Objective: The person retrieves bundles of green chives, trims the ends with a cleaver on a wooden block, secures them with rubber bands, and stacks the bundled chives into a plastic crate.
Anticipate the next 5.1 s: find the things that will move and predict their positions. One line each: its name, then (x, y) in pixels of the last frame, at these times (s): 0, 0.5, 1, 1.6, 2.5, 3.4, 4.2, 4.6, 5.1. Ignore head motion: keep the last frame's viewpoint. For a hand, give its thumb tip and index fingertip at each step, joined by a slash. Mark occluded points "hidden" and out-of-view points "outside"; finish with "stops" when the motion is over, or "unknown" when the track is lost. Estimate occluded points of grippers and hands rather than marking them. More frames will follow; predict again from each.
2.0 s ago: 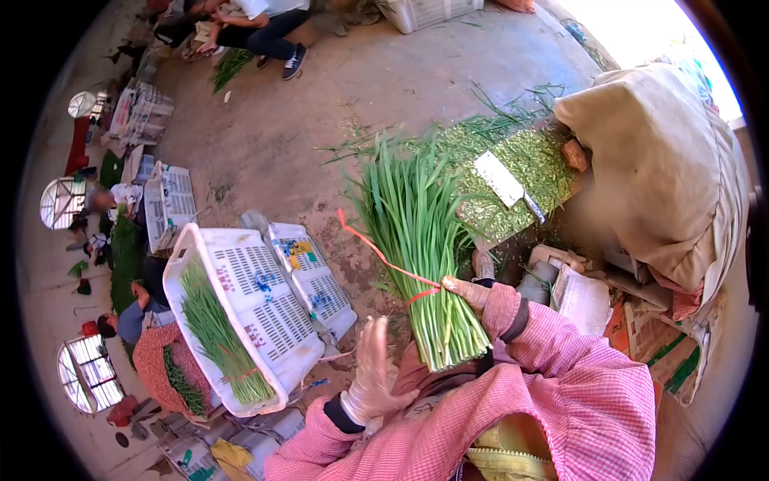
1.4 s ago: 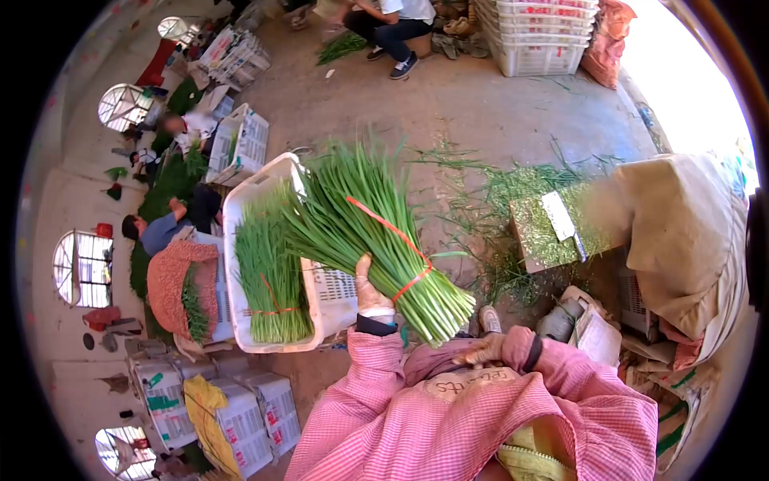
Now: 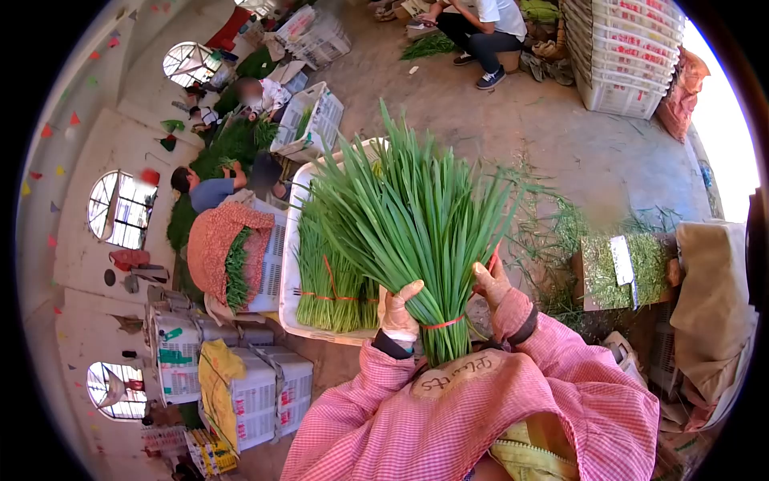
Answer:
chive bundle with red tie: (423, 253) (433, 249) (452, 281) (456, 289) (380, 305) (406, 341) (324, 340) (326, 336) (328, 333)
left hand: (418, 285)/(415, 263) (385, 272)/(410, 282) (449, 269)/(448, 257) (449, 268)/(456, 262) (372, 305)/(387, 294) (302, 282)/(336, 245) (294, 362)/(335, 324) (308, 362)/(327, 294) (317, 352)/(320, 284)
right hand: (471, 265)/(482, 245) (431, 307)/(413, 295) (457, 293)/(478, 272) (453, 331)/(481, 309) (508, 341)/(534, 336) (429, 347)/(440, 307) (355, 363)/(362, 353) (441, 382)/(460, 381) (470, 395)/(472, 372)

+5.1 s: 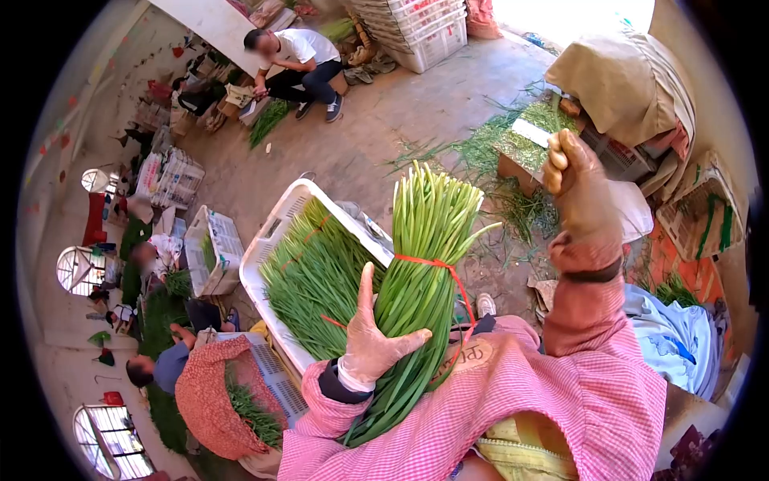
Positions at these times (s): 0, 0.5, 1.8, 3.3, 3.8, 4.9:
chive bundle with red tie: (417, 301) (420, 271) (279, 258) (356, 277) hidden hidden
light blue patterned cloth: (670, 343) (670, 343) (670, 343) (670, 343) (670, 343) (701, 286)
left hand: (425, 334)/(367, 266) (391, 289)/(417, 283) (385, 333)/(386, 330) (363, 277)/(366, 281) (397, 231)/(399, 236) (551, 242)/(541, 242)
right hand: (568, 138)/(551, 134) (526, 176)/(503, 205) (279, 259)/(289, 254) (375, 330)/(369, 298) (562, 329)/(561, 320) (649, 283)/(650, 282)

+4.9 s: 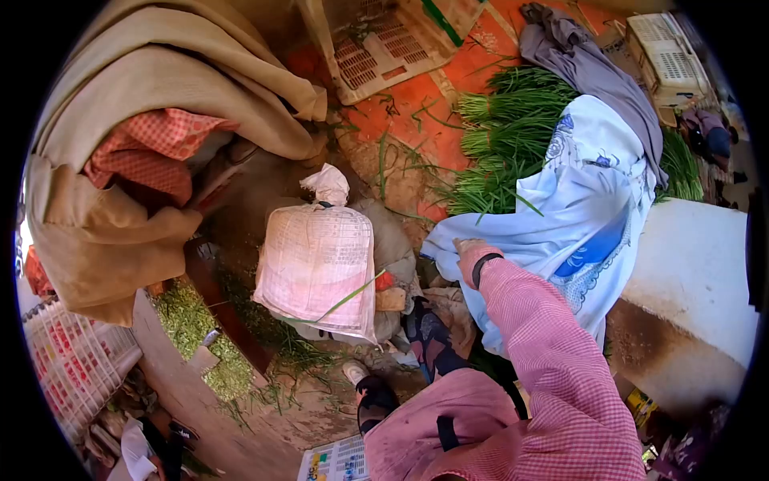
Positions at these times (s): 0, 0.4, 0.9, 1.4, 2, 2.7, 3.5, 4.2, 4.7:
chive bundle with red tie: (483, 198) (483, 198) (484, 202) (485, 191) (404, 167) outside (205, 407) stops
steel cleaver: (204, 356) (204, 356) (204, 356) (204, 356) (204, 356) (204, 356) (205, 359) (209, 377) (211, 373)
light blue patterned cloth: (571, 228) (561, 225) (571, 185) stops
left hand: (346, 463)/(343, 458) (377, 414)/(373, 409) (394, 378)/(392, 376) (364, 387)/(364, 381) (375, 323)/(276, 148) outside/(160, 444) (227, 386)/(211, 378) (230, 377)/(215, 373) (228, 376)/(215, 373)
right hand: (460, 265)/(458, 243) (494, 282)/(489, 271) (442, 202)/(447, 200) (464, 209)/(457, 183) (512, 163)/(430, 65) (170, 480)/(138, 420) (214, 340)/(208, 334) (228, 379)/(227, 373) (226, 373)/(232, 370)

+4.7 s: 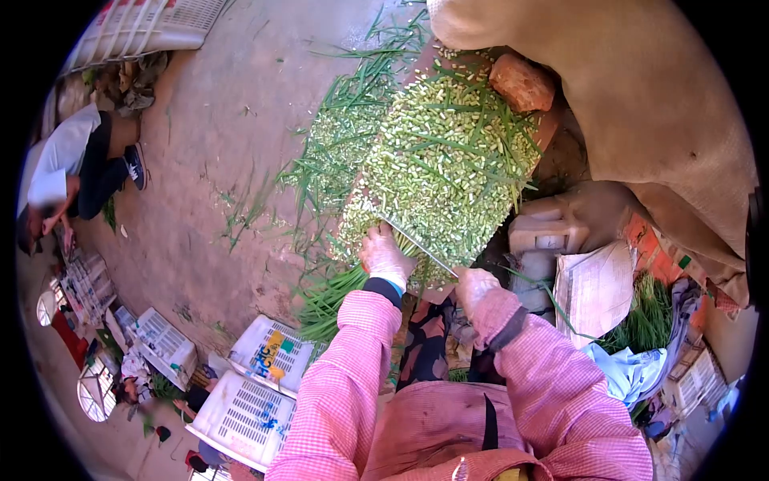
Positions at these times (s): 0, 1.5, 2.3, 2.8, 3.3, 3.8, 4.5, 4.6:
chive bundle with red tie: (354, 279) outside outside outside outside outside outside outside
left hand: (414, 259)/(380, 225) outside outside outside outside outside outside outside

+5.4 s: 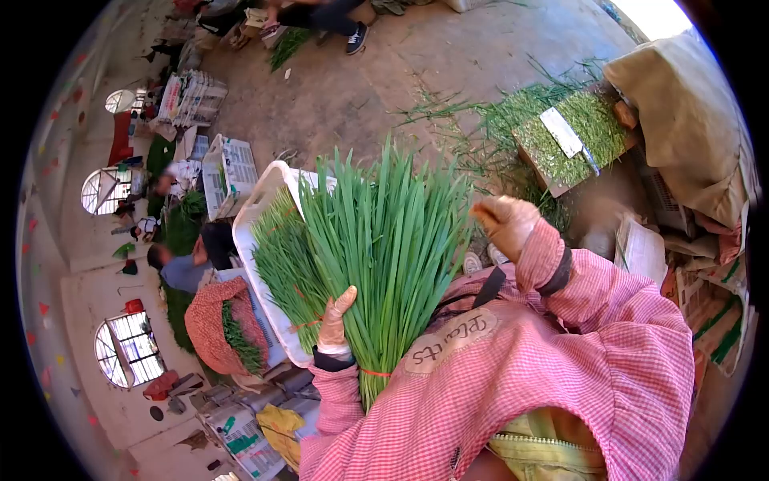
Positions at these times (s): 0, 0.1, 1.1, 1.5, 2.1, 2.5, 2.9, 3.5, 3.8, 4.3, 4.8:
chive bundle with red tie: (382, 289) (383, 290) (389, 293) (383, 293) (387, 292) (389, 292) (384, 303) (376, 302) (377, 297) (387, 299) (379, 216)
left hand: (354, 289)/(364, 275) (356, 290)/(366, 276) (370, 294)/(373, 271) (369, 297)/(371, 273) (373, 290)/(375, 264) (372, 290)/(372, 267) (368, 291)/(371, 272) (361, 299)/(362, 279) (366, 299)/(362, 278) (363, 305)/(370, 283) (331, 222)/(349, 204)
right hand: (478, 224)/(476, 209) (502, 199)/(499, 162) (449, 205)/(421, 190) (434, 203)/(440, 198) (407, 251)/(396, 201) (418, 237)/(416, 229) (395, 284)/(380, 273) (388, 308)/(389, 283) (386, 315)/(390, 304) (538, 188)/(553, 149) (411, 235)/(386, 258)

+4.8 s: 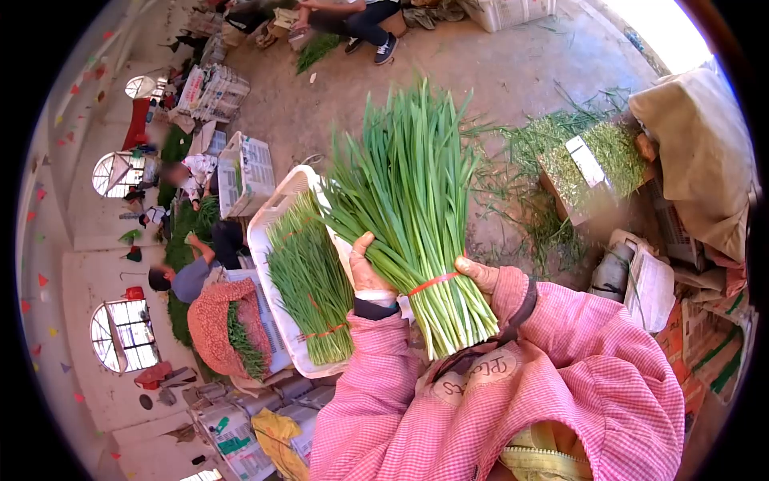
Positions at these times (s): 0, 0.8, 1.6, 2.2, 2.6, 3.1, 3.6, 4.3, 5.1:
chive bundle with red tie: (418, 234) (461, 251) (409, 273) (319, 356) (291, 325) (310, 270) (353, 288) (374, 289) (363, 290)
left hand: (366, 236)/(385, 219) (435, 255)/(441, 245) (383, 286)/(382, 267) (312, 314)/(334, 318) (282, 299)/(295, 296) (270, 224)/(285, 216) (294, 271)/(295, 259) (378, 264)/(379, 262) (313, 287)/(292, 283)
right hand: (455, 258)/(421, 278) (466, 233)/(467, 246) (423, 312)/(445, 251) (322, 392)/(343, 355) (304, 373)/(320, 320) (312, 301)/(328, 257) (359, 328)/(373, 297) (374, 326)/(397, 297) (350, 284)/(347, 265)

